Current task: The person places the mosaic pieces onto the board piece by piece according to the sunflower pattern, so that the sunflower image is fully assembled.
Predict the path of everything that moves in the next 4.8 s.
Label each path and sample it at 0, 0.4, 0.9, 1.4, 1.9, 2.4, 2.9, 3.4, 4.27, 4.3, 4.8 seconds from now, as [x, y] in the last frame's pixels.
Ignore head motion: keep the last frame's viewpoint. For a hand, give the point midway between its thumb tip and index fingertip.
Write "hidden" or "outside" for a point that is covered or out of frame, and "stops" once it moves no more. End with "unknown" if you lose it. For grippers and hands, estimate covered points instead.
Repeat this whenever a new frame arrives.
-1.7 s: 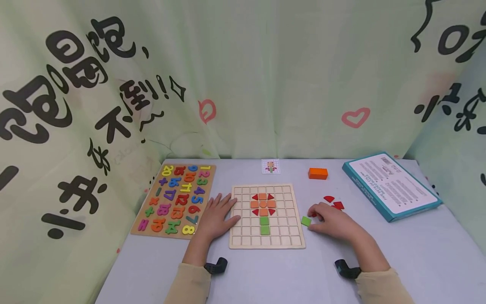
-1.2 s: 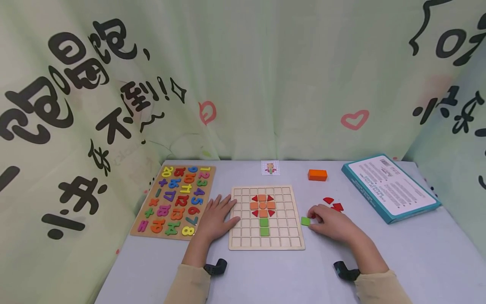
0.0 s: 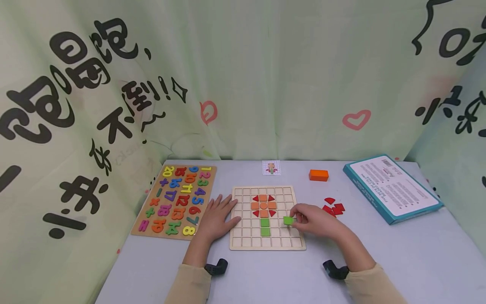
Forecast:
green square tile: [289, 220] [271, 230] [267, 238] stops
red quarter-circle tile: hidden [314, 214] [314, 214] [314, 214] [314, 214] [314, 214] [314, 214] [314, 214] [313, 213] [312, 213] [298, 216]
right hand: [297, 222] [281, 230] [276, 237] [276, 239] [275, 239] [284, 229] [311, 212] [320, 213] [317, 213] [316, 213] [302, 216]

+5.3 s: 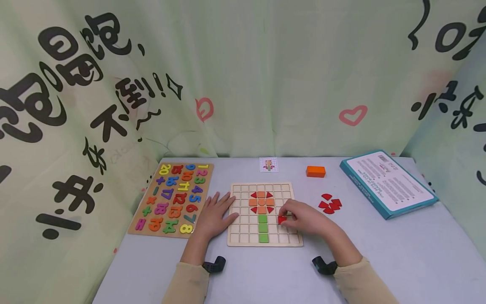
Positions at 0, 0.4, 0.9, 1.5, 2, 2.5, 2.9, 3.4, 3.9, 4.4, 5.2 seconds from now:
red quarter-circle tile: [282, 220] [274, 224] [273, 226] stops
right hand: [286, 220] [278, 224] [276, 226] [276, 227] [276, 227] [284, 219] [314, 211] [338, 207] stops

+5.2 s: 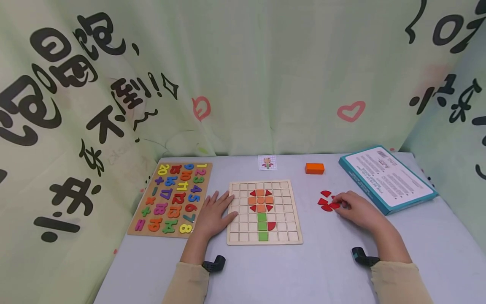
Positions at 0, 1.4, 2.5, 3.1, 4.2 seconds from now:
red quarter-circle tile: [334, 205] [318, 202] [272, 215] stops
right hand: [337, 206] [323, 203] [279, 215] stops

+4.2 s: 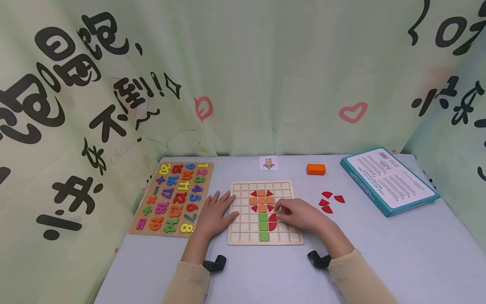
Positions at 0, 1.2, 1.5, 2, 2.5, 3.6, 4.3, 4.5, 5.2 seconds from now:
red quarter-circle tile: [327, 209] [325, 209] [326, 209] [327, 209] [331, 203] [332, 202] [304, 203] [292, 207] [280, 215]
right hand: [282, 215] [331, 206] [331, 208] [332, 209] [335, 204] [335, 204] [308, 204] [297, 208] [286, 216]

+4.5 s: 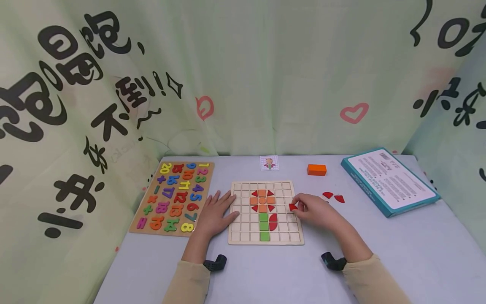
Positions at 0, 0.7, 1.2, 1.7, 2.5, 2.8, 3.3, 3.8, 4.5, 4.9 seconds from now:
red quarter-circle tile: [292, 207] [281, 215] stops
right hand: [298, 208] [287, 216] [286, 217] [287, 217] [315, 203] [325, 203] stops

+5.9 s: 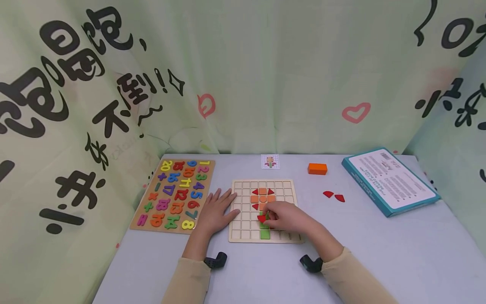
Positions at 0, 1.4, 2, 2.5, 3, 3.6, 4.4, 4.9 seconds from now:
right hand: [270, 220] [264, 222] [308, 198] [330, 194] [333, 196] [331, 198] [333, 202] [331, 204]

